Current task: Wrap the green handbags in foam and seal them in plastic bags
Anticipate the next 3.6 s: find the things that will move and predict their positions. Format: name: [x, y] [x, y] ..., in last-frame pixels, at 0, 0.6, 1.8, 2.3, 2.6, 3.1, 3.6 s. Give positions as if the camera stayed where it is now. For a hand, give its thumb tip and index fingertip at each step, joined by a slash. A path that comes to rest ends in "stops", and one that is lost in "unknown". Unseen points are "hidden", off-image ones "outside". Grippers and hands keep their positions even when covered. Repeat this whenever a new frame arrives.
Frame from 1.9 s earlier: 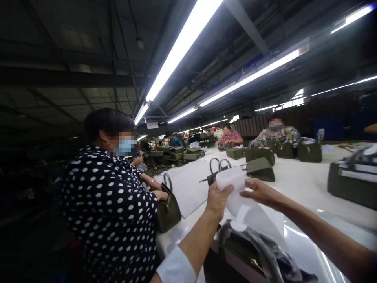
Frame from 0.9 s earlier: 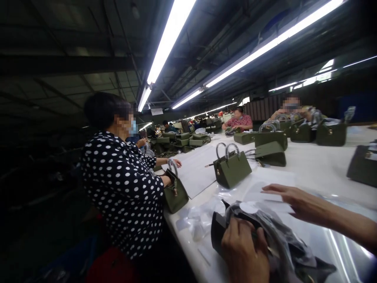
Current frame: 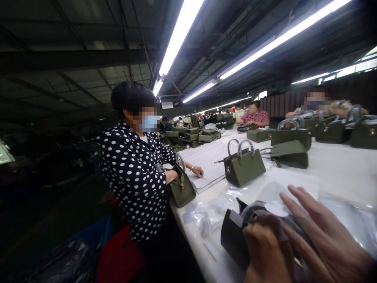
green handbag: [259, 244] [292, 278] [276, 245] [311, 270] hidden outside outside
white foam sheet: [283, 195] [261, 250] [264, 189] [295, 176] hidden hidden hidden
left hand: [281, 233]/[283, 221] [242, 274]/[244, 257] outside outside outside unknown
right hand: [293, 238]/[289, 200] [289, 207]/[282, 195] [311, 184]/[307, 192] [354, 178]/[349, 193] unknown

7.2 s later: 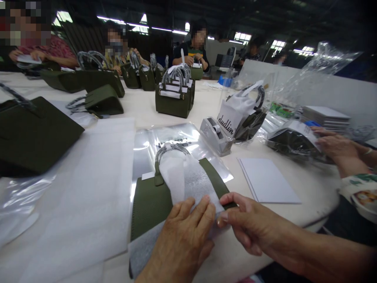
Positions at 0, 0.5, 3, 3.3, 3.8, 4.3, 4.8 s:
green handbag: [177, 204] [182, 207] [179, 215] [198, 223] [193, 208] [188, 206] [186, 206]
white foam sheet: [188, 193] [192, 197] [184, 224] [202, 231] [188, 203] [184, 200] [182, 199]
left hand: [210, 236]/[216, 207] [212, 237]/[220, 214] [122, 248]/[133, 232] [144, 271]/[145, 268] [151, 219]/[148, 227] [149, 231]/[154, 226] [147, 218]/[143, 219]
right hand: [221, 214]/[219, 204] [253, 221]/[248, 228] [161, 203]/[146, 193] [162, 207]/[146, 190] [174, 219]/[143, 223] [169, 219]/[143, 210] [171, 229]/[142, 230]

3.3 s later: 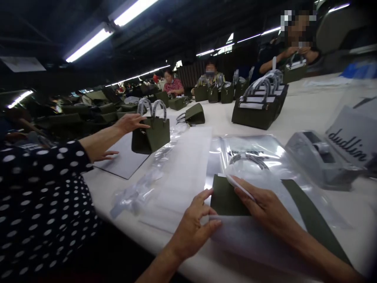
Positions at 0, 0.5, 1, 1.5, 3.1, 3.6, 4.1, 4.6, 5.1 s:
green handbag: [271, 220] [271, 212] [270, 209] [268, 209] hidden hidden [263, 199] [266, 199] [266, 197]
white foam sheet: [274, 228] [265, 205] [267, 202] [264, 202] hidden hidden [263, 199] stops
piece of clear tape: hidden hidden hidden hidden [361, 148] [359, 153] [363, 190] [241, 218] [241, 213]
left hand: [222, 223]/[221, 222] [226, 199]/[223, 203] [225, 205]/[228, 204] [222, 198]/[218, 197] unknown
right hand: [238, 192]/[228, 177] [245, 208]/[222, 197] [240, 206]/[225, 188] [240, 215]/[219, 202] [368, 147]/[359, 150] [361, 151]/[372, 155] [366, 186]/[367, 192] [248, 209]/[242, 220] [246, 204]/[243, 215]

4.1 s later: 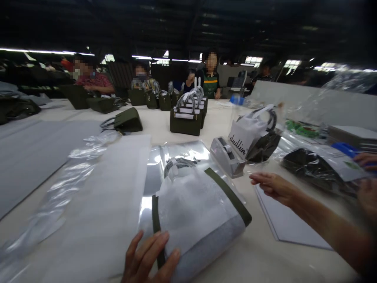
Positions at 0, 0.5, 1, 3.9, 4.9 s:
green handbag: [197, 216] [194, 215] [194, 211] [315, 220] [315, 220]
white foam sheet: [197, 216] [193, 214] [193, 211] [312, 220] [312, 220]
clear printed plastic bag: [188, 159] [188, 159] [188, 159] [195, 182] [197, 183]
piece of clear tape: [250, 180] [173, 267] [175, 254] hidden hidden
left hand: [176, 279]/[179, 255] outside/[175, 264] outside/[179, 261] [170, 225]/[170, 230] [165, 237]/[169, 228]
right hand: [251, 177]/[252, 181] [180, 251]/[176, 265] [181, 237]/[178, 255] [252, 212]/[247, 190] [204, 214]/[205, 218]

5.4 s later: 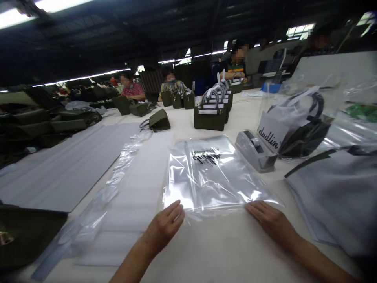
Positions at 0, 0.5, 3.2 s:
clear printed plastic bag: [215, 175] [220, 177] [205, 181]
left hand: [183, 220]/[189, 215] [218, 220]/[219, 220] [231, 191]/[232, 178]
right hand: [256, 213]/[246, 210] [247, 214]/[252, 216] [221, 213]/[225, 210]

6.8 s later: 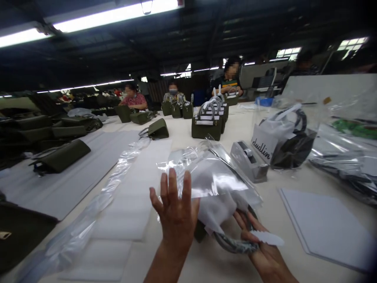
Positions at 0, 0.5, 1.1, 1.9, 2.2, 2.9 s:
green handbag: [218, 197] [219, 190] [212, 185] [203, 180] stops
white foam sheet: [218, 190] [223, 183] [216, 179] [207, 174] stops
clear printed plastic bag: [212, 175] [219, 178] [215, 188] [202, 181] stops
white cardboard sheet: [327, 226] [327, 226] [327, 226] [327, 226] [327, 226] [311, 231]
left hand: [192, 196]/[183, 179] [208, 212]/[210, 201] [185, 205]/[184, 210] unknown

